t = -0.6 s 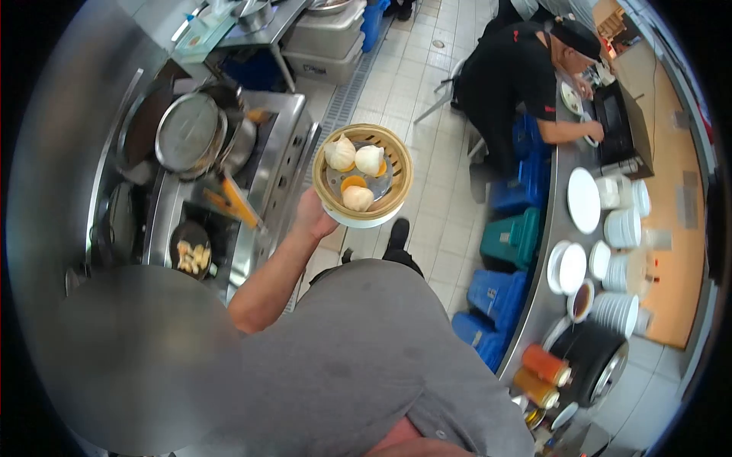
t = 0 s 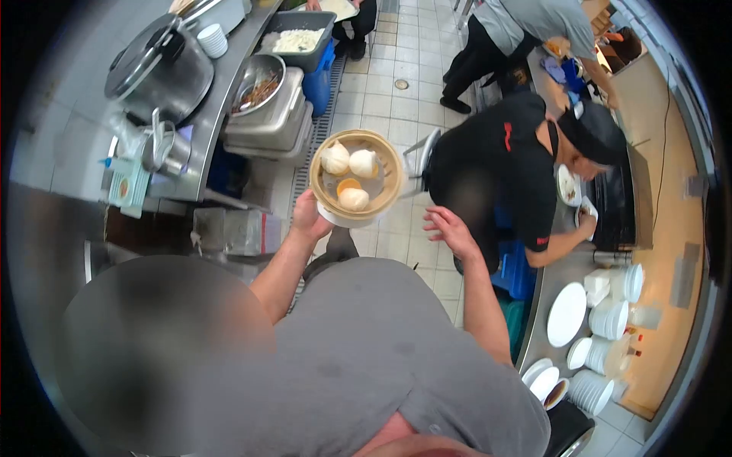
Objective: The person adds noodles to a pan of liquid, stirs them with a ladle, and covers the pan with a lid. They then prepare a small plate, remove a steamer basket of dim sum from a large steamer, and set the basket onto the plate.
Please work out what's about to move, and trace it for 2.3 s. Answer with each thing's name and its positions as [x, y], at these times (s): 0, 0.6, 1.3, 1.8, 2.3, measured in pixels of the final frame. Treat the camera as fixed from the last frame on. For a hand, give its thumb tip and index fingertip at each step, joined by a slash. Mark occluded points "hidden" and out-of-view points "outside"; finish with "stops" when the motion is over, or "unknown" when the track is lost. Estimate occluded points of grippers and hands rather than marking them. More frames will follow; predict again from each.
bamboo steamer basket of dumplings: [357, 174] [412, 52] [527, 69] [543, 90] hidden
small white plate: [352, 194] [399, 54] [513, 65] [530, 90] hidden
left hand: [318, 176]/[339, 164] [381, 37]/[398, 44] [511, 50]/[519, 60] [530, 76]/[536, 85] [548, 87]/[547, 93]
right hand: [434, 212]/[428, 207] [448, 49]/[448, 52] [505, 76]/[510, 88] [467, 82]/[472, 101] [381, 109]/[371, 128]

